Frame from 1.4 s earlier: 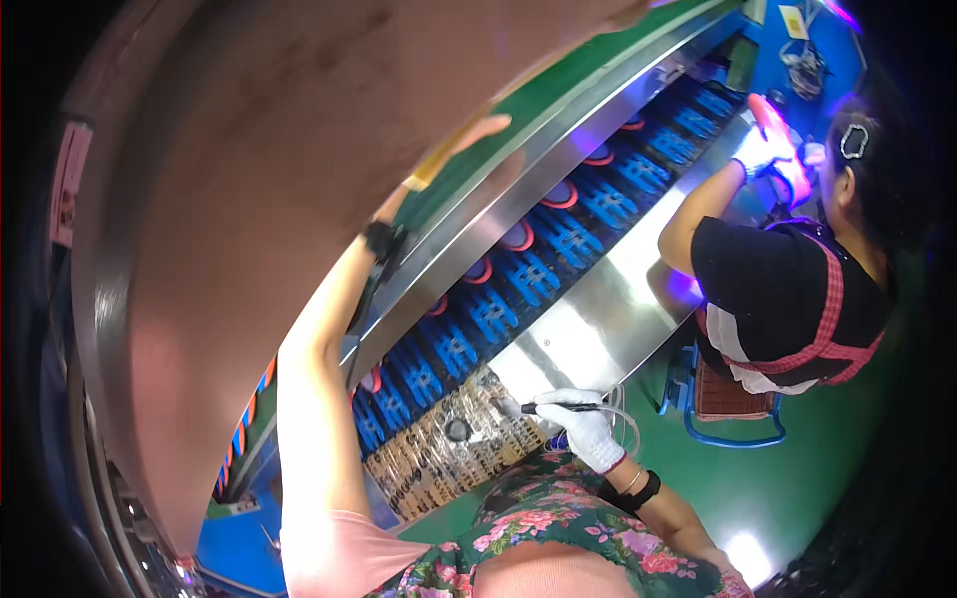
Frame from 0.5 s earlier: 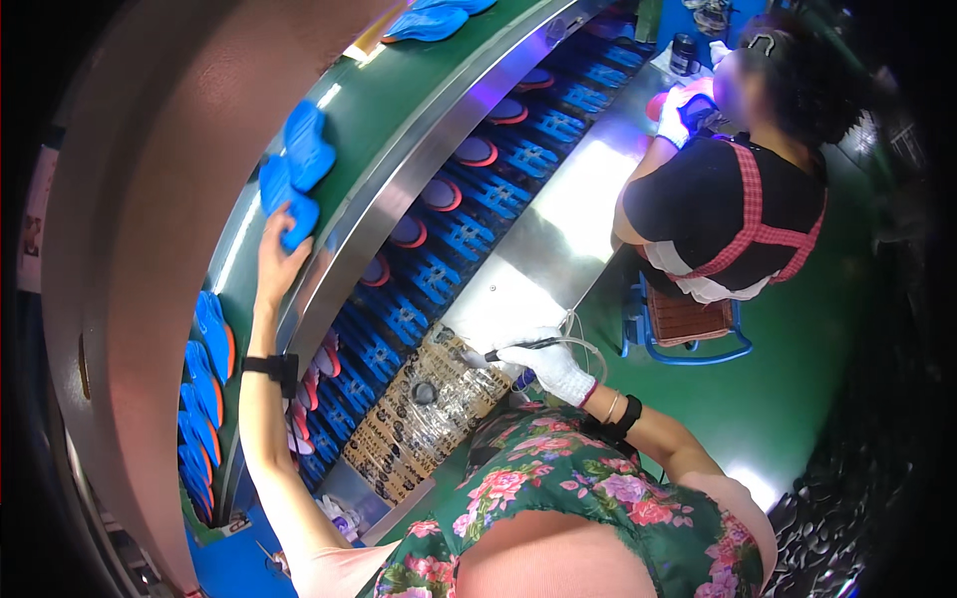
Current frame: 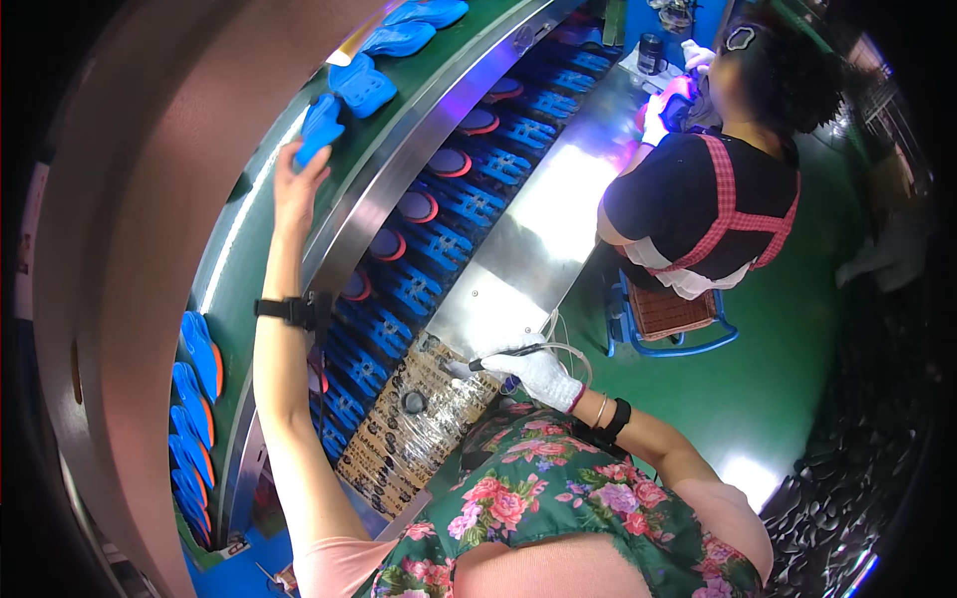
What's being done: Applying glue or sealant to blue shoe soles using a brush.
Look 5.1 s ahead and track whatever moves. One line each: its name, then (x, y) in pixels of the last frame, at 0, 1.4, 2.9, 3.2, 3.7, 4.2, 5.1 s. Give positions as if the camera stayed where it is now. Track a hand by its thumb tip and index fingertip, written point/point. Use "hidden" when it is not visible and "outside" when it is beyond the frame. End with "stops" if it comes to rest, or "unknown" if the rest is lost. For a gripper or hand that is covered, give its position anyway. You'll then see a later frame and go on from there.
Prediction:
black-handled glue brush with tube: (495, 360) (361, 461) (388, 488) (395, 505) (390, 490) (404, 512) (406, 507)
blue shoe sole with orange edge: (317, 132) (385, 440) (405, 443) (392, 452) (375, 458) (362, 456) (373, 455)
left hand: (320, 148)/(313, 146) (336, 452)/(360, 420) (362, 460)/(388, 416) (356, 465)/(375, 428) (341, 477)/(372, 434) (335, 472)/(366, 442) (316, 452)/(364, 424)
right hand: (490, 366)/(482, 359) (368, 469)/(356, 456) (398, 491)/(379, 489) (404, 504)/(388, 505) (403, 502)/(389, 502) (414, 515)/(397, 518) (423, 519)/(405, 520)

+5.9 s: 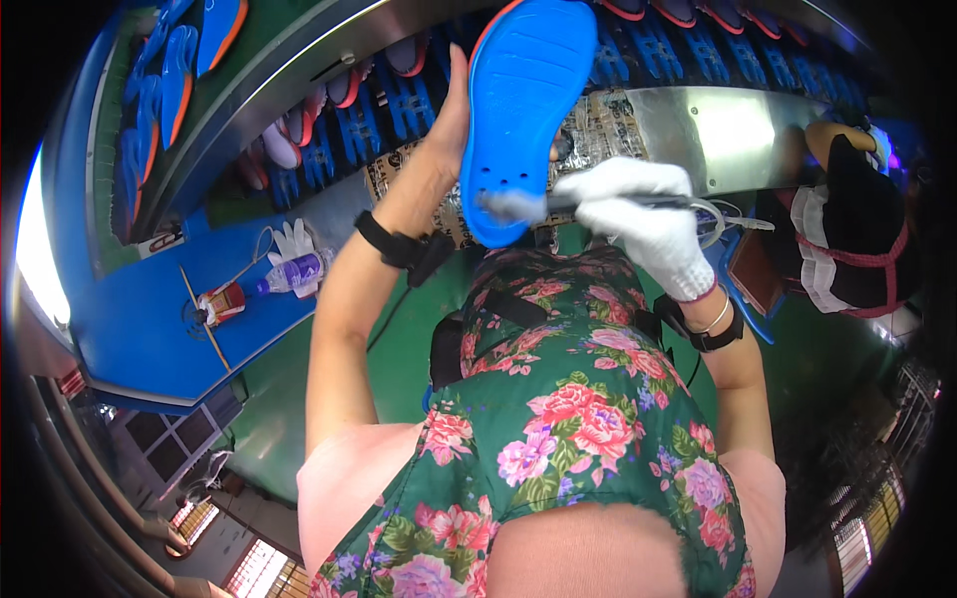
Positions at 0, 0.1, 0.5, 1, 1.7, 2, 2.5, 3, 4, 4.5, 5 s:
black-handled glue brush with tube: (580, 202) (611, 155) (621, 182) (638, 143) (634, 96) (616, 121) (606, 129) (604, 177) (599, 226) (611, 216) (617, 204)
blue shoe sole with orange edge: (519, 117) (527, 120) (552, 150) (566, 113) (569, 108) (572, 83) (561, 42) (562, 41) (637, 79) (653, 94) (610, 78)
left hand: (473, 51)/(560, 83) (494, 73)/(565, 91) (510, 135)/(550, 144) (478, 129)/(556, 116) (508, 122)/(567, 113) (486, 95)/(569, 76) (467, 61)/(573, 52) (453, 46)/(578, 40) (516, 47)/(616, 100) (545, 60)/(617, 109) (527, 68)/(595, 98)
right hand: (589, 211)/(581, 194) (610, 170)/(605, 150) (612, 192)/(612, 174) (624, 161)/(627, 131) (622, 147)/(620, 101) (612, 136)/(614, 107) (588, 165)/(585, 131) (596, 191)/(594, 168) (596, 246)/(591, 230) (596, 245)/(599, 232) (612, 215)/(614, 199)

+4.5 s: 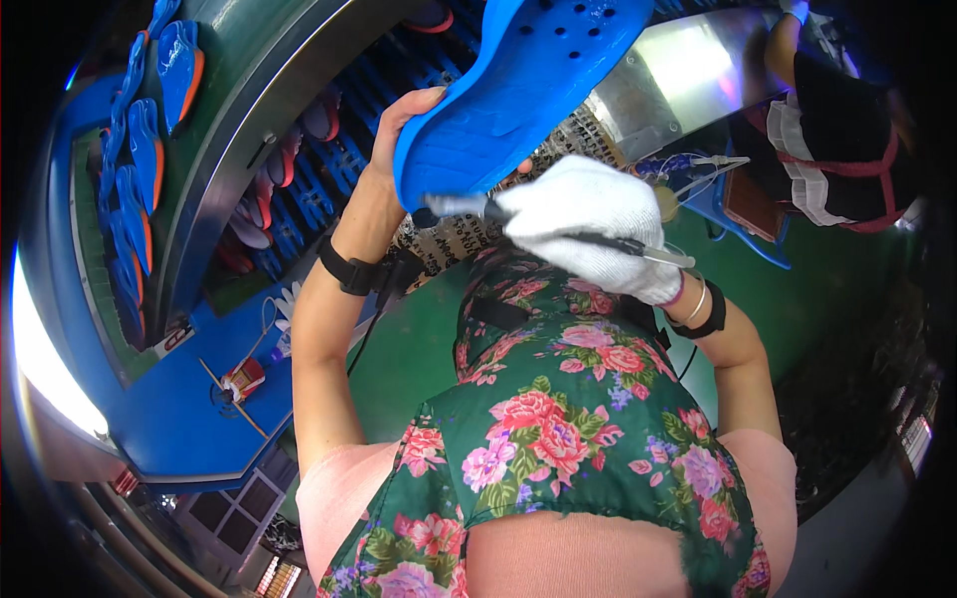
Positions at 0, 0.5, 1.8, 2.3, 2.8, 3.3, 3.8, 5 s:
black-handled glue brush with tube: (531, 220) (537, 203) (569, 154) (594, 147) (594, 131) (607, 76) outside (608, 104)
blue shoe sole with orange edge: (508, 87) (484, 80) outside hidden hidden outside outside outside
left hand: (427, 84)/(520, 99) (426, 92)/(506, 92) (229, 18)/outside unknown
right hand: (527, 252)/(519, 242) (537, 215)/(532, 200) (563, 165)/(555, 148) (588, 154)/(578, 138) (591, 136)/(580, 121) (622, 97)/(616, 68) outside (606, 105)/(593, 84)

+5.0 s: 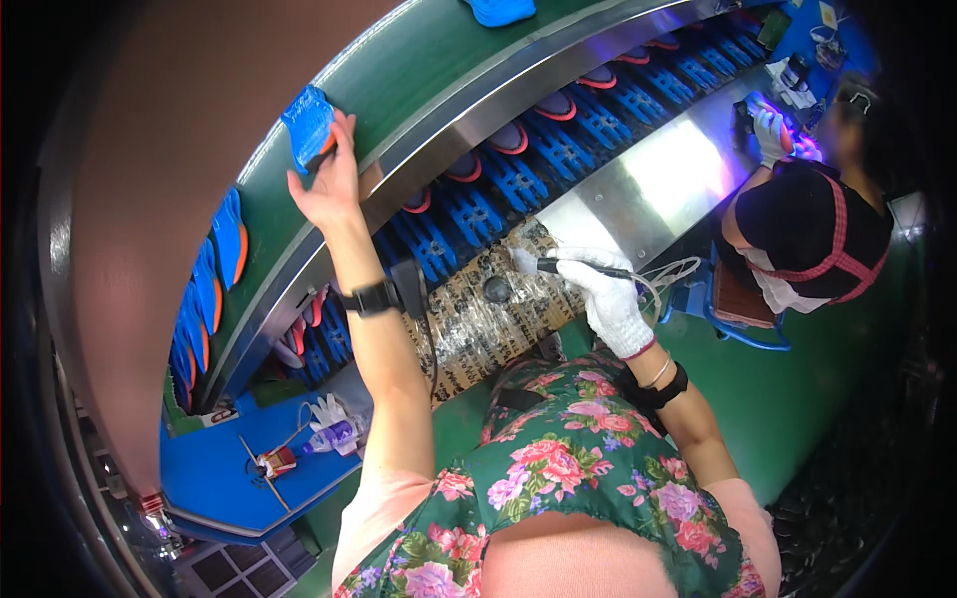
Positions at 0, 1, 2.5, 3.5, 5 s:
black-handled glue brush with tube: (568, 268) (631, 251) (513, 283) (520, 292) (547, 339)
blue shoe sole with orange edge: (501, 9) (437, 76) (496, 300) (468, 259) (518, 246)
left hand: (287, 169)/(337, 122) (421, 118)/(410, 124) (434, 291)/(488, 248) (404, 259)/(493, 237) (458, 194)/(539, 223)
right hand: (566, 269)/(558, 254) (636, 254)/(635, 240) (520, 314)/(503, 298) (519, 319)/(510, 308) (542, 360)/(536, 353)

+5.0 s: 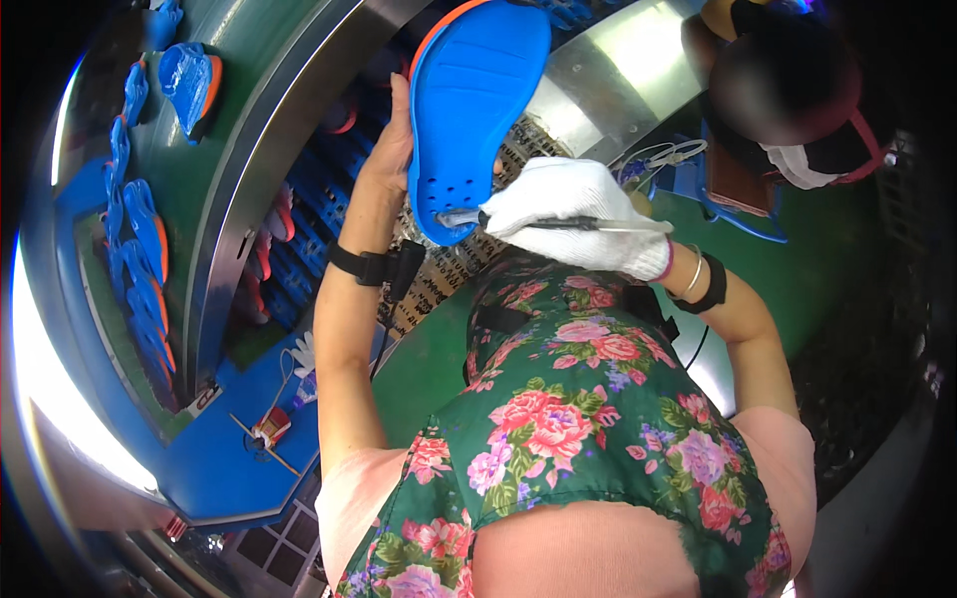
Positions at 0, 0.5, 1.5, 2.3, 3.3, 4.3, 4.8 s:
black-handled glue brush with tube: (519, 220) (539, 77) (465, 154) (481, 159) (501, 202) (518, 237) (569, 41)
blue shoe sole with orange edge: (465, 117) (266, 21) (452, 127) (388, 129) (405, 103) (474, 110) (491, 125)
left hand: (380, 77)/(490, 89) (221, 71)/(265, 4) (430, 178)/(480, 144) (353, 163)/(442, 95) (341, 136)/(455, 80) (403, 107)/(498, 104) (428, 132)/(514, 122)
right hand: (518, 248)/(507, 241) (572, 83)/(558, 54) (469, 191)/(430, 165) (482, 176)/(467, 152) (507, 248)/(488, 237) (531, 253)/(519, 243) (563, 66)/(549, 45)

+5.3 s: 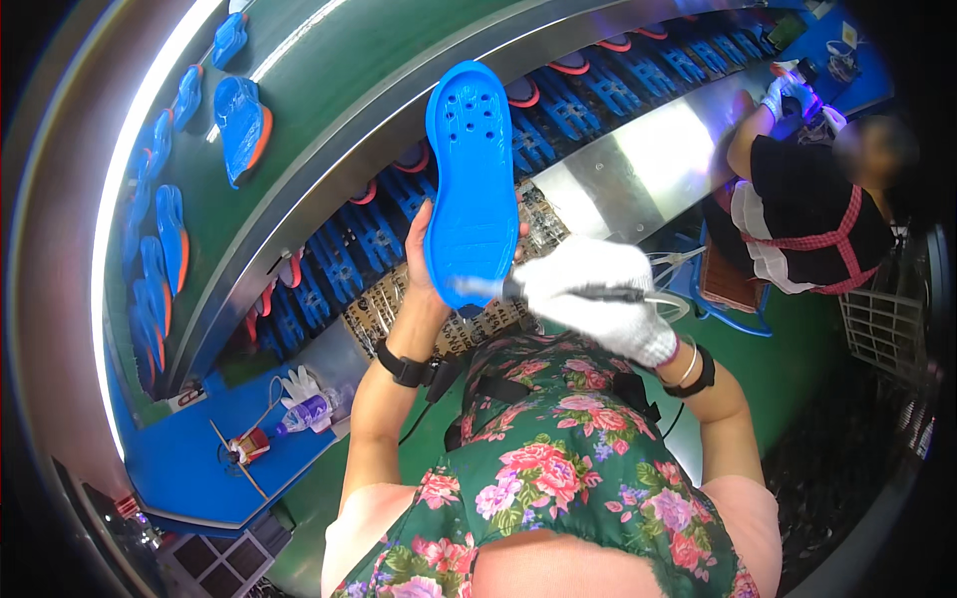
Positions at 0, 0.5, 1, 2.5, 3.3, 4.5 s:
black-handled glue brush with tube: (541, 290) (568, 254) (545, 262) (584, 296) (478, 295) (473, 295)
blue shoe sole with orange edge: (471, 187) (328, 126) hidden (264, 110) stops
blue shoe sole with orange edge: hidden hidden hidden (405, 185) (467, 290) (462, 251)
left hand: (419, 197)/(495, 181) (244, 173)/(349, 75) (256, 109)/(316, 58) (408, 212)/(362, 173) (381, 279)/(446, 238) (390, 256)/(453, 215)
right hand: (537, 306)/(531, 292) (580, 261)/(571, 243) (543, 266)/(534, 253) (592, 303)/(592, 284) (481, 312)/(472, 295) (489, 314)/(469, 302)

